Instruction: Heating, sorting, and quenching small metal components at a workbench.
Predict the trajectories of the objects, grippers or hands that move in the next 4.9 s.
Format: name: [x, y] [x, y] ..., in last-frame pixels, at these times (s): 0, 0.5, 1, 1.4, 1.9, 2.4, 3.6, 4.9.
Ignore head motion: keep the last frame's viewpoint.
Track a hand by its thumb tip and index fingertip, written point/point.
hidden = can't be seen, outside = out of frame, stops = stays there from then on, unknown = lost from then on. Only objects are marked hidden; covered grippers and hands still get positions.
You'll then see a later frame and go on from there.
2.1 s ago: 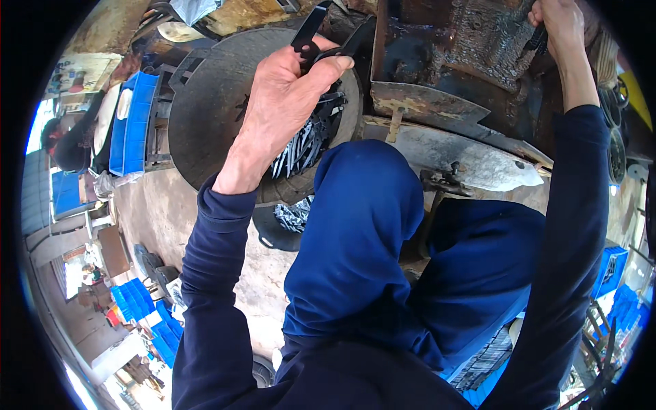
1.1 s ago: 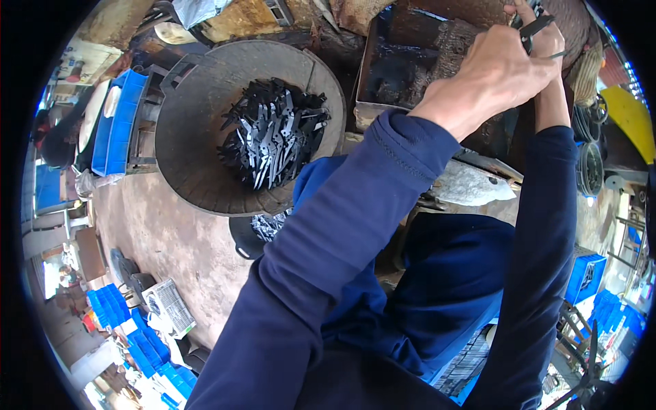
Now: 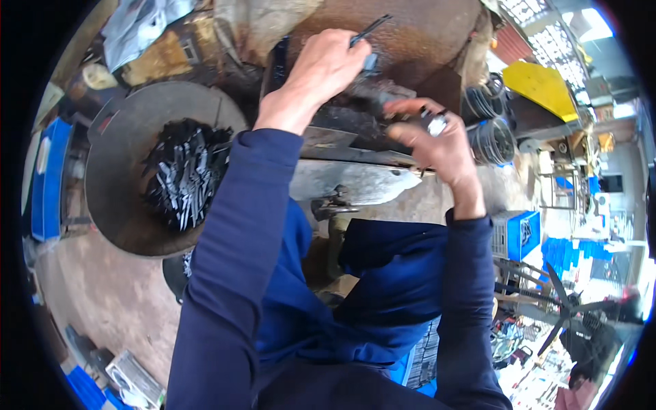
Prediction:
bundle of dark metal blades: [430, 119] [405, 175] [430, 131] [432, 121] [442, 139] [437, 134] [453, 74] [462, 103]
metal clamp plate with rod handle: [377, 100] [367, 119] [367, 119] [367, 119] [367, 119] [367, 119] [378, 96] [366, 75]
dark metal blade: [369, 64] [353, 98] [387, 71] [412, 89] [427, 107] [440, 106] hidden hidden
dark metal blade: [359, 39] [339, 84] [361, 61] [396, 66] [345, 88] [351, 94] hidden hidden
dark metal blade: [359, 36] [340, 81] [359, 59] [387, 65] [340, 83] [351, 80] [383, 21] [420, 62]
left hand: [369, 50]/[352, 59] [336, 90]/[335, 83] [373, 68]/[366, 76] [403, 81]/[394, 95] [337, 88]/[339, 91] [347, 82]/[342, 80] [376, 32]/[375, 43] [425, 64]/[439, 69]
right hand: [392, 131]/[392, 111] [391, 183]/[380, 168] [434, 95]/[423, 91] [428, 87]/[422, 84] [449, 98]/[440, 100] [460, 97]/[448, 98] [419, 61]/[415, 55] [483, 73]/[477, 73]

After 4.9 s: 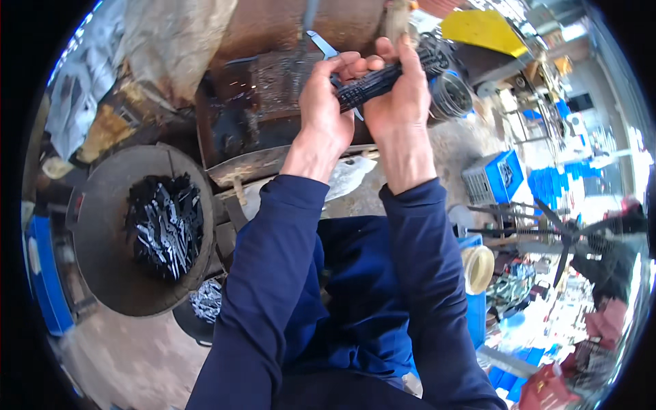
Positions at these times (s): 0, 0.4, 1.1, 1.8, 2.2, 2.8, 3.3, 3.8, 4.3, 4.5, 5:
bundle of dark metal blades: [384, 80] [490, 180] [486, 262] [482, 269] [465, 264] [473, 276] [469, 326] [445, 326] [442, 324] stops
dark metal blade: [330, 55] [438, 97] [486, 234] [455, 211] [452, 214] [451, 215] [446, 213] [441, 209] [441, 210] [442, 207] [443, 121]
left hand: [335, 57]/[352, 55] [448, 122]/[452, 119] [508, 239]/[502, 234] [451, 213]/[445, 206] [449, 214]/[443, 208] [448, 215]/[443, 209] [444, 212]/[440, 207] [438, 210]/[433, 204] [439, 211]/[433, 206] [440, 208]/[435, 203] [438, 130]/[432, 130]
right hand: [397, 43]/[393, 45] [471, 166]/[473, 134] [468, 284]/[455, 277] [482, 275]/[481, 282] [462, 269]/[464, 271] [475, 285]/[475, 285] [467, 331]/[458, 333] [448, 323]/[438, 326] [444, 320]/[434, 327] [439, 320]/[442, 321] [461, 320]/[461, 317]

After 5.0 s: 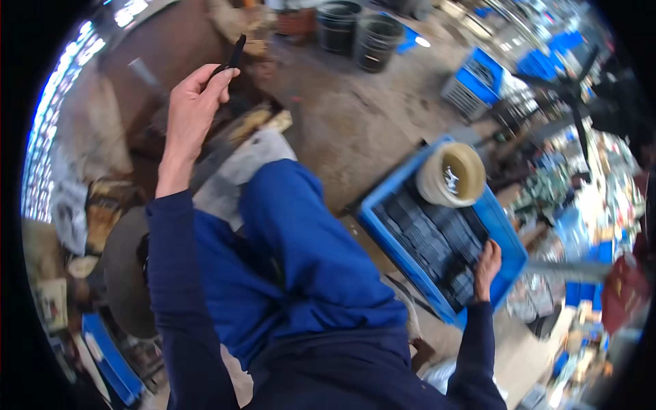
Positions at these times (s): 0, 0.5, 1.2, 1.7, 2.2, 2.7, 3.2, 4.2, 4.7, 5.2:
metal clamp plate with rod handle: [186, 115] [186, 115] [192, 112] [190, 110] [192, 111] [190, 114] [191, 115] [193, 138] stops
dark metal blade: hidden hidden hidden hidden hidden hidden [145, 132] [177, 136] stops
dark metal blade: [231, 64] [113, 111] [130, 112] [143, 110] hidden hidden hidden [143, 116] [179, 128] [171, 123]
left hand: [227, 74]/[236, 76] [118, 115]/[126, 108] [134, 115]/[141, 110] [145, 109]/[154, 108] [142, 109]/[152, 112] [146, 109]/[155, 112] [145, 111]/[155, 110] [146, 119]/[155, 117] [178, 136]/[179, 140] [172, 129]/[173, 129]
right hand: [488, 242]/[488, 238] [328, 87]/[323, 81] [157, 84]/[169, 74] [157, 82]/[167, 81] [155, 82]/[165, 80] [154, 83]/[163, 81] [156, 83]/[165, 82] [226, 166]/[209, 166] [208, 105]/[206, 104] [194, 103]/[199, 101]

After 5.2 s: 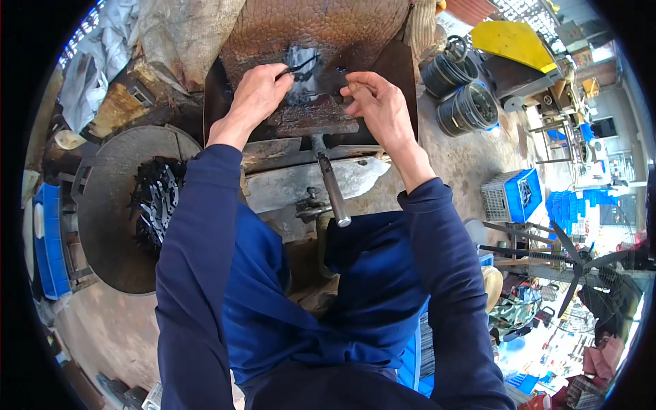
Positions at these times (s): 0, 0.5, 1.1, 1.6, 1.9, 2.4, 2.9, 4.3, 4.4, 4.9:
dark metal blade: [299, 100] [347, 79] [388, 81] [395, 84] [398, 85] [407, 93] [426, 114] [413, 109] stops
dark metal blade: [293, 70] [337, 61] hidden hidden hidden hidden hidden [290, 95] stops
left hand: [292, 78]/[289, 77] [335, 72]/[340, 84] [285, 92]/[292, 89] [280, 95]/[289, 88] [275, 99]/[286, 93] [278, 91]/[280, 89] [269, 89]/[269, 88] [277, 93]/[276, 89] stops
right hand: [352, 84]/[349, 80] [361, 66]/[346, 70] [404, 68]/[391, 67] [412, 71]/[399, 70] [415, 73]/[401, 71] [419, 76]/[408, 78] [422, 92]/[418, 86] [397, 97]/[389, 95] [395, 97]/[387, 96] [392, 99]/[385, 100]

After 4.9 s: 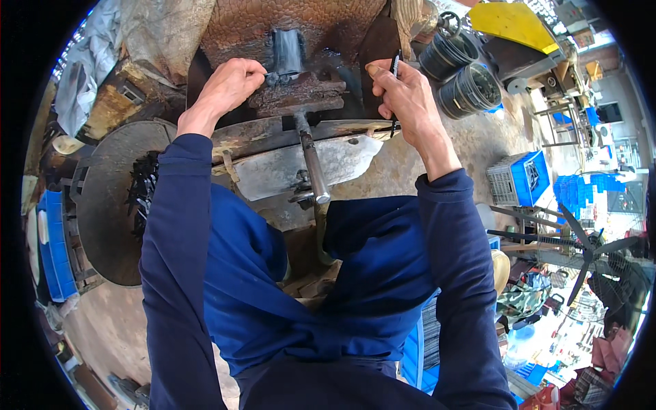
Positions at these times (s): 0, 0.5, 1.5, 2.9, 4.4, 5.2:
metal clamp plate with rod handle: [297, 96] [297, 96] [297, 96] [297, 96] [304, 45] [304, 52]
dark metal blade: [396, 78] [378, 74] [356, 88] [373, 79] hidden hidden
dark metal blade: [274, 78] [273, 79] [274, 78] [275, 78] [240, 37] [256, 31]
left hand: [259, 76]/[259, 73] [259, 75]/[259, 72] [263, 76]/[261, 75] [260, 73]/[262, 70] [296, 32]/[295, 34] [212, 62]/[218, 60]
right hand: [375, 71]/[369, 73] [365, 77]/[362, 79] [344, 97]/[347, 95] [362, 87]/[356, 86] outside outside

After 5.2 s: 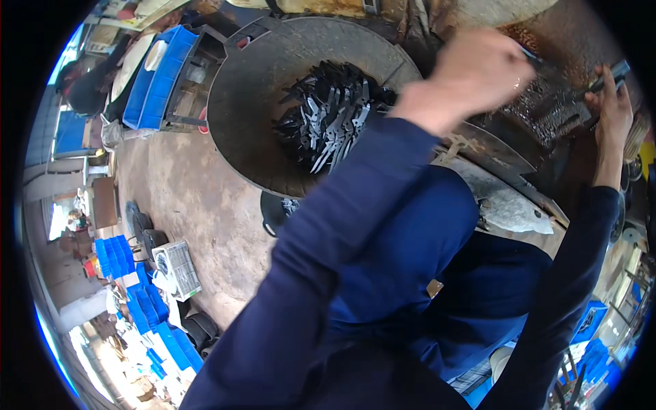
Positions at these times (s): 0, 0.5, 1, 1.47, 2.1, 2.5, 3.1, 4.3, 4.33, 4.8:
dark metal blade: hidden hidden hidden hidden [305, 105] [299, 115] [310, 117] [304, 148] [305, 148] [301, 137]
left hand: [520, 69]/[515, 65] [310, 104]/[301, 100] [306, 98]/[307, 104] [315, 92]/[312, 103] [314, 104]/[315, 110] [308, 115]/[313, 115] [319, 124]/[317, 122] [297, 146]/[290, 149] [295, 148]/[289, 148] [290, 152]/[288, 149]

